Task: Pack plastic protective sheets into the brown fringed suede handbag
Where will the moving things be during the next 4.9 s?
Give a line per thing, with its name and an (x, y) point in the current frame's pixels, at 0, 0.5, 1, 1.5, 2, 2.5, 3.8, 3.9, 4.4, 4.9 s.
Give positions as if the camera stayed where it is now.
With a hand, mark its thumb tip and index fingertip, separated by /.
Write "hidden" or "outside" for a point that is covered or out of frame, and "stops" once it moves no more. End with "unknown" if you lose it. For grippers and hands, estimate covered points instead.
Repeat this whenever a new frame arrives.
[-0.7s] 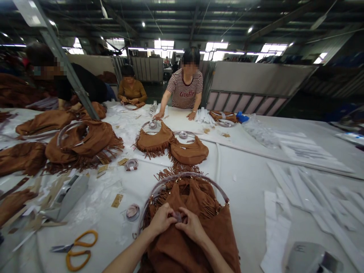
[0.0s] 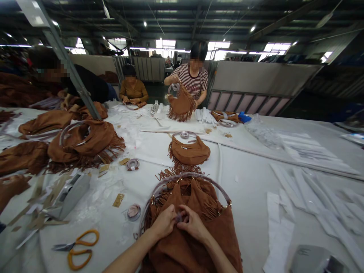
left hand: (176, 219)/(177, 224) (175, 223)/(178, 211) (177, 218)/(176, 225) (175, 220)/(176, 222) (176, 220)/(177, 225) (179, 233)/(182, 221) (177, 218)/(175, 223) (177, 219)/(176, 224) (177, 220)/(178, 222) (181, 222)/(182, 225)
right hand: (180, 225)/(178, 207) (182, 219)/(180, 220) (182, 216)/(178, 218) (180, 219)/(175, 219) (180, 218)/(177, 220) (181, 213)/(180, 222) (187, 220)/(185, 215) (183, 222)/(182, 217) (181, 219)/(178, 220) (182, 220)/(178, 221)

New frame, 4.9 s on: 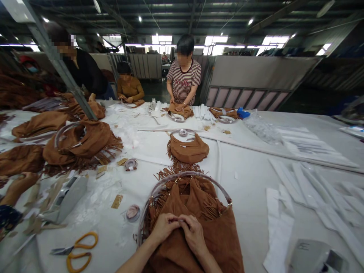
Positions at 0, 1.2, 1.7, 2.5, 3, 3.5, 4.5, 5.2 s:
brown fringed suede handbag: (192, 231) (193, 238) (194, 239) (191, 234) stops

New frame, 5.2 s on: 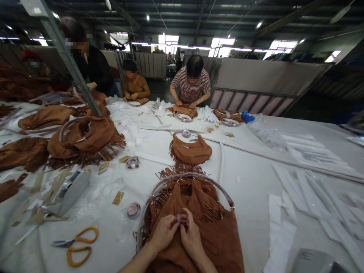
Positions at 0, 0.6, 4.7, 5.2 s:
brown fringed suede handbag: (192, 234) (191, 234) (184, 213) (180, 220)
small clear plastic sheet: (179, 218) (177, 222) hidden (175, 245)

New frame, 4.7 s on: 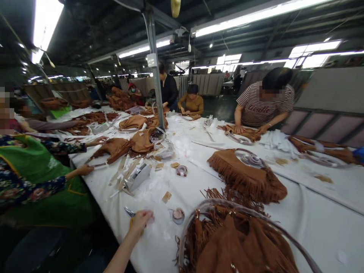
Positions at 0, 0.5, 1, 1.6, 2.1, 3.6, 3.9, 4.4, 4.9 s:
brown fringed suede handbag: (239, 254) (235, 259) (230, 264) outside outside outside stops
small clear plastic sheet: hidden (173, 250) outside outside outside outside outside outside outside

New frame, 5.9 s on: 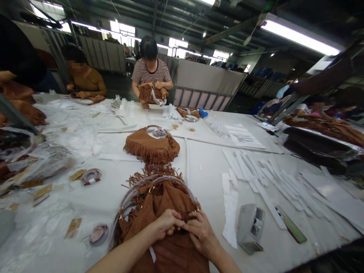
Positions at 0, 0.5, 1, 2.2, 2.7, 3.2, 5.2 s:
brown fringed suede handbag: (163, 235) (162, 234) (162, 235) (167, 228) (162, 229) (158, 236) hidden
small clear plastic sheet: (183, 225) (183, 227) (182, 229) (183, 234) (182, 234) (178, 233) hidden
left hand: (183, 223)/(182, 220) (182, 226)/(178, 229) (185, 226)/(180, 231) (185, 230)/(179, 242) (186, 232)/(177, 243) (178, 234)/(175, 240) unknown
right hand: (192, 229)/(181, 228) (185, 225)/(183, 228) (185, 231)/(182, 231) (261, 238)/(262, 245) unknown

